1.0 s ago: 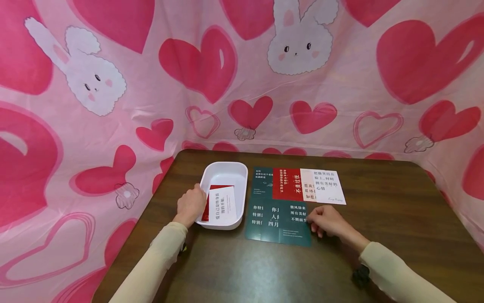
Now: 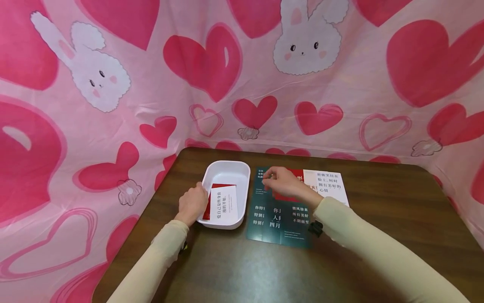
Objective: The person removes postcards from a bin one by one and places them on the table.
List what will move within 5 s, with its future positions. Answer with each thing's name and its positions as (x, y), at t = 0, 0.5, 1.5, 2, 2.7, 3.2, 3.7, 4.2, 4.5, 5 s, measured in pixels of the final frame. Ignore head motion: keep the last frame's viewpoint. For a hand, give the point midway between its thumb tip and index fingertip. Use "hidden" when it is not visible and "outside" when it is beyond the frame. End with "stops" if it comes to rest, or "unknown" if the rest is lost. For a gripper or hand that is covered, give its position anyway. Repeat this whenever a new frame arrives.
white postcard with dark text: (223, 205) (223, 205) (221, 205) (219, 205) (215, 201) (214, 200) (216, 197) (220, 194) stops
right hand: (263, 181) (230, 175) (222, 190) (221, 190) (220, 196) (220, 196) (225, 194) (229, 193) (230, 193) (233, 192)

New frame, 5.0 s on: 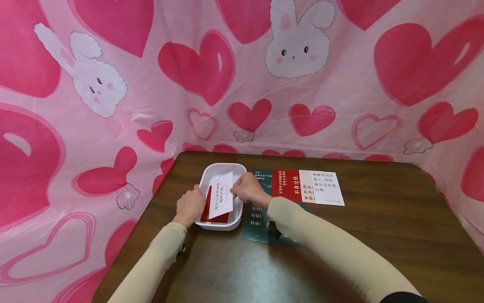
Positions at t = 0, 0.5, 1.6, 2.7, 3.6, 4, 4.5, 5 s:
white postcard with dark text: (221, 195) (226, 194) (240, 193) (257, 197) (273, 204) (281, 208) (289, 209) (300, 215)
right hand: (230, 194) (236, 192) (251, 192) (270, 197) (288, 205) (296, 210) (306, 213) (316, 218)

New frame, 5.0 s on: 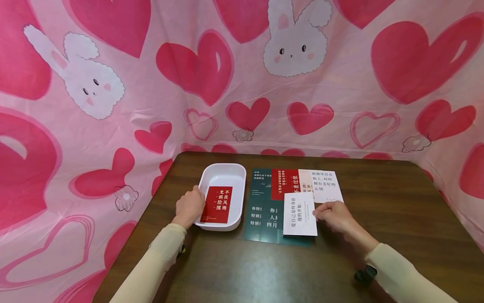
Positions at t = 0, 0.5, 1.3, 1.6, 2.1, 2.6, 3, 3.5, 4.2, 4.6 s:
white postcard with dark text: (299, 214) (305, 221) stops
right hand: (316, 217) (320, 224) (323, 226) (323, 226) (322, 226) (323, 227) (323, 227) (322, 225) (290, 197) (254, 187)

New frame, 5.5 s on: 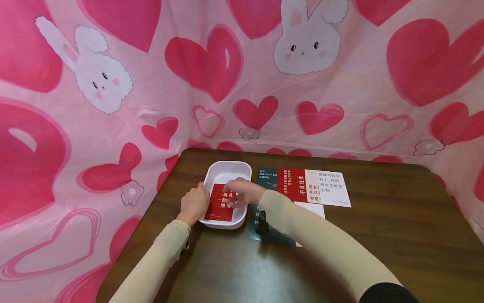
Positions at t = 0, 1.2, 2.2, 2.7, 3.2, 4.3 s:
red postcard with white text: (220, 202) (217, 197) (225, 191) (231, 188) (236, 186) (256, 186)
right hand: (225, 191) (225, 196) (232, 189) (240, 187) (248, 186) (270, 184)

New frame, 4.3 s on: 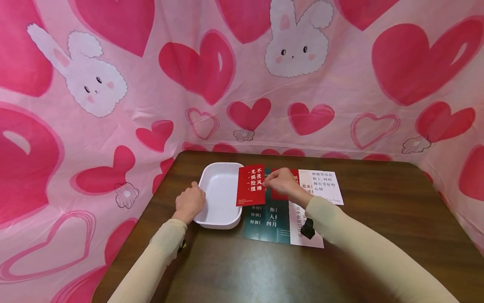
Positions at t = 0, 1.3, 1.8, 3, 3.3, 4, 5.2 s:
red postcard with white text: (251, 186) (282, 198) (291, 204) (314, 215) (317, 220) (323, 227) (320, 225)
right hand: (264, 184) (296, 200) (306, 206) (330, 218) (334, 221) (337, 228) (337, 229)

